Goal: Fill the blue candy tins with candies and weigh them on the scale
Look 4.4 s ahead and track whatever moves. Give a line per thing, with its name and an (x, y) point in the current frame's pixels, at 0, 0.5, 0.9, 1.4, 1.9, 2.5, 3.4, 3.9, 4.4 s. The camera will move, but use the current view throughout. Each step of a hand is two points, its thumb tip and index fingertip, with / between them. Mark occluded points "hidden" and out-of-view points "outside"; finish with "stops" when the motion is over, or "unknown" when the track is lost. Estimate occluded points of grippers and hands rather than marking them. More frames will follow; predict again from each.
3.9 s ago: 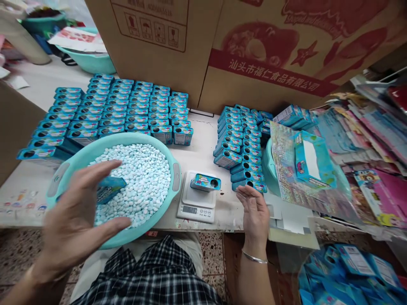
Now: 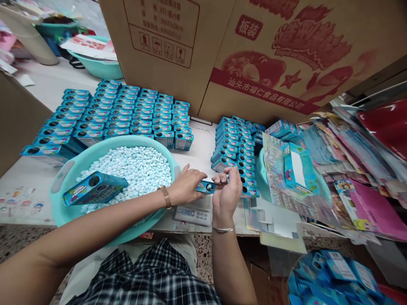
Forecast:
handful of pale blue candies: (226, 178) (237, 181) (230, 182) (230, 182) (233, 183) (232, 186) (250, 203) (246, 204) (252, 208)
left hand: (205, 195)/(208, 181) (203, 197)/(206, 176) (203, 199)/(207, 177) (202, 201)/(206, 178) (201, 200)/(205, 177) (200, 199)/(203, 177) (199, 183)/(203, 176) (203, 179)/(199, 183) (236, 160)/(235, 157)
right hand: (238, 166)/(227, 172) (249, 168)/(240, 175) (242, 170)/(231, 175) (244, 172)/(233, 178) (245, 173)/(238, 179) (244, 174)/(236, 183) (256, 195)/(257, 200) (252, 194)/(251, 200) (255, 198)/(256, 204)

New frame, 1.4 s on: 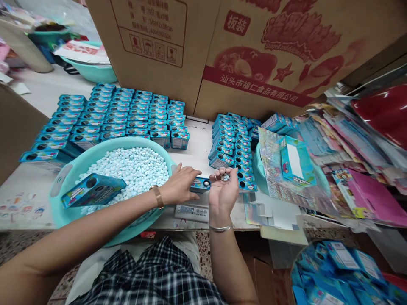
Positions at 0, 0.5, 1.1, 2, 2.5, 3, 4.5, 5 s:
handful of pale blue candies: (225, 177) (228, 178) (227, 181) (247, 197) (244, 198) (249, 201) hidden (234, 195)
left hand: (199, 197)/(203, 175) (199, 197)/(202, 174) (197, 196)/(200, 174) (195, 180)/(198, 173) (199, 175)/(195, 179) (228, 155)/(228, 151) (213, 172)/(213, 173) (210, 162)/(209, 165)
right hand: (238, 166)/(228, 173) (239, 167)/(233, 174) (238, 168)/(231, 177) (253, 189)/(253, 193) (249, 188)/(248, 194) (252, 192)/(253, 197) unknown

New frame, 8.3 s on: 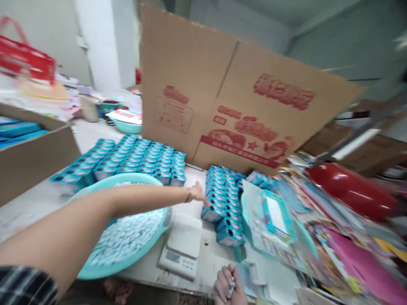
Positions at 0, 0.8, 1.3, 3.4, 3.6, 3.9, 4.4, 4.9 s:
blue candy tin: (110, 216) (154, 199) (193, 223) (204, 225) (197, 222) (195, 223) stops
handful of pale blue candies: (231, 286) (217, 253) (231, 257) (212, 234) (219, 234) (230, 241) (225, 232) (220, 223)
left hand: (217, 205)/(209, 185) (150, 203)/(158, 191) (195, 237)/(200, 192) (200, 222)/(207, 220) (194, 224)/(199, 217) (195, 233)/(199, 196) (184, 223)/(189, 197) (190, 230)/(197, 205)
right hand: (235, 268)/(232, 272) (220, 237)/(222, 241) (236, 247)/(236, 246) (215, 223)/(216, 225) (224, 224)/(222, 226) (235, 228)/(231, 233) (234, 218)/(227, 224) (228, 208)/(221, 213)

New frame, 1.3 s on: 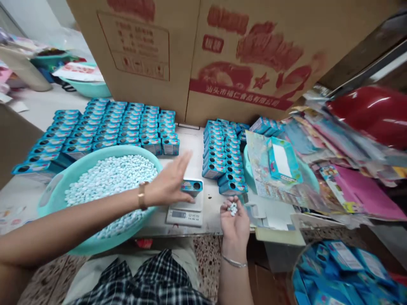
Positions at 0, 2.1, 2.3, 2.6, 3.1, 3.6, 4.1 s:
blue candy tin: (191, 186) (203, 186) (196, 184) stops
handful of pale blue candies: (233, 208) (213, 193) (220, 192) (231, 196) (225, 192) (219, 184) hidden
left hand: (193, 202)/(192, 155) (197, 186)/(205, 182) (192, 188)/(196, 180) (193, 198)/(192, 160) (178, 191)/(179, 163) (188, 196)/(192, 170) (189, 197)/(193, 169)
right hand: (237, 199)/(237, 199) (215, 181)/(216, 184) (224, 181)/(222, 184) (236, 184)/(232, 189) (234, 176)/(227, 182) (227, 168)/(219, 174) (207, 173)/(204, 180)

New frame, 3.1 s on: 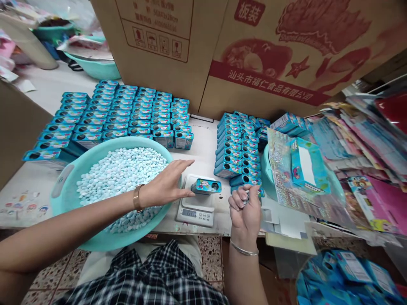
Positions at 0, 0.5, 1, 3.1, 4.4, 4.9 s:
blue candy tin: (206, 186) (207, 186) (207, 185) (213, 121) stops
handful of pale blue candies: (245, 198) (241, 191) hidden hidden hidden hidden
left hand: (195, 194)/(196, 162) (203, 198)/(209, 170) (204, 199)/(210, 169) (137, 90)/(145, 100) outside outside
right hand: (259, 183)/(248, 188) (254, 174)/(241, 179) (228, 177)/(222, 183) unknown

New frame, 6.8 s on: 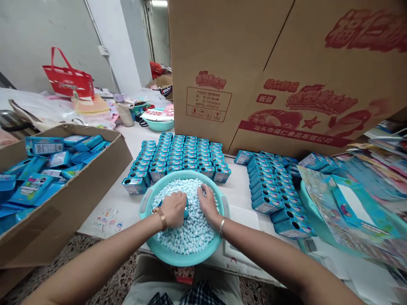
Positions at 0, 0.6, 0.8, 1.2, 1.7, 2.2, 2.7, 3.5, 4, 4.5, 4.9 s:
pair of blue candy tins: (180, 210) (178, 196) (179, 199) (180, 201) (178, 198) (177, 216) (181, 200) (178, 194) (172, 200) (171, 208) (174, 204)
scoop of pale blue candies: hidden (186, 189) (186, 194) (186, 195) (188, 193) (190, 193) (191, 193) (189, 190) (190, 195) (198, 200) (199, 191)
left hand: (177, 217)/(184, 204) (185, 203)/(175, 185) (183, 207)/(176, 187) (180, 209)/(176, 189) (181, 209)/(177, 189) (173, 222)/(176, 206) (183, 207)/(178, 188) (181, 206)/(175, 186) (179, 211)/(169, 189) (177, 222)/(172, 193) (176, 215)/(172, 191)
right hand: (198, 188)/(199, 184) (188, 172)/(187, 174) (186, 175)/(185, 178) (184, 176)/(183, 179) (184, 177)/(183, 179) (200, 196)/(200, 191) (192, 178)/(190, 180) (185, 179)/(185, 181) (190, 181)/(190, 183) (200, 189)/(200, 188) (204, 181)/(201, 182)

